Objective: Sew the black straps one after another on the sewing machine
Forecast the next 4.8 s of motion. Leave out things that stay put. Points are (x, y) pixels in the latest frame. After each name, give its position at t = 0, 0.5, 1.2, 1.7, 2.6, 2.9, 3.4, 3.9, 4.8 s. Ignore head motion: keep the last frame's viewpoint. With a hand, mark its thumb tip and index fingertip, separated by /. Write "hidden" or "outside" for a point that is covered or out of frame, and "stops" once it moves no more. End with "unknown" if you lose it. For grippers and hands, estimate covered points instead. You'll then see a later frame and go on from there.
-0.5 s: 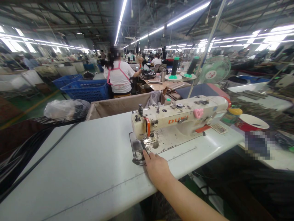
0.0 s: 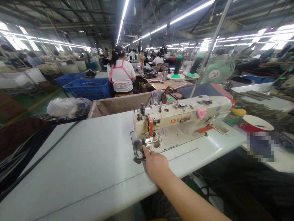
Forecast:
black strap: (144, 147) (131, 122) (137, 124) (136, 121) (134, 121) (129, 125) (127, 129) (125, 135) hidden
right hand: (151, 158)/(145, 146) (162, 161)/(157, 154) (166, 162)/(160, 158) stops

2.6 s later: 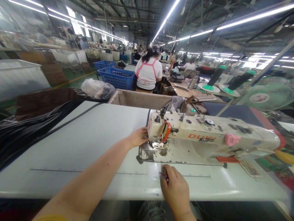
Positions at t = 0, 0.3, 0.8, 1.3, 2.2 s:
black strap: (148, 120) (142, 122) (138, 125) (135, 130) hidden
left hand: (149, 139)/(152, 136) (147, 140)/(148, 139) (144, 144)/(146, 144) (144, 146)/(146, 146) unknown

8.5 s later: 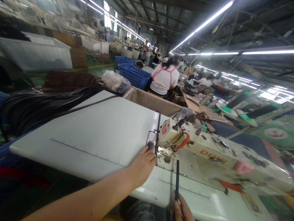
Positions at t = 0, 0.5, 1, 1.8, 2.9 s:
black strap: (158, 133) (159, 127) (159, 125) (160, 123) (145, 123)
black strap: hidden (172, 187) (160, 179) (154, 168) (157, 158)
left hand: (153, 163)/(157, 160) (152, 158)/(156, 156) (153, 140)/(157, 134) (156, 135)/(159, 133) (149, 131)/(146, 133)

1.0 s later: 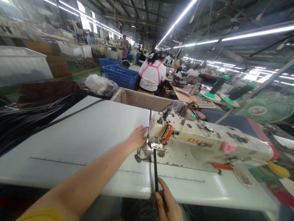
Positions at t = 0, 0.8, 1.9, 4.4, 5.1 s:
black strap: (150, 121) (151, 119) (134, 121) hidden hidden
black strap: (156, 174) (149, 164) (149, 154) hidden hidden
left hand: (146, 137)/(149, 130) (149, 132)/(151, 129) (139, 129)/(137, 131) unknown
right hand: (157, 192)/(157, 178) (151, 178)/(149, 167) (144, 167)/(142, 164) unknown

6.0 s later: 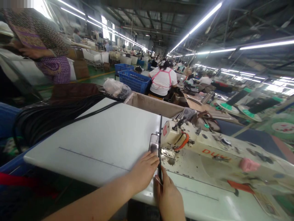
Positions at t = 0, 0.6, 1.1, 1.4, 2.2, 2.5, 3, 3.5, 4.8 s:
black strap: (160, 153) (160, 158) (159, 149) (160, 143) (161, 130) (161, 128) (161, 127) (148, 125) (148, 135)
small thread snips: (159, 180) (171, 183) (171, 183) (171, 183) (169, 185) stops
left hand: (157, 169)/(161, 162) (162, 178)/(161, 159) (161, 175)/(161, 159) (158, 171)/(161, 161) (158, 163)/(160, 154) (158, 162)/(160, 153) (155, 148)/(158, 145) (158, 145)/(158, 142) (157, 162)/(157, 161)
right hand: (159, 177)/(161, 166) (165, 175)/(162, 174) (165, 176)/(162, 176) (165, 175)/(162, 177) (165, 177)/(161, 178) (165, 177)/(161, 178) (165, 179)/(161, 179) (164, 181)/(160, 180) (166, 183)/(161, 180)

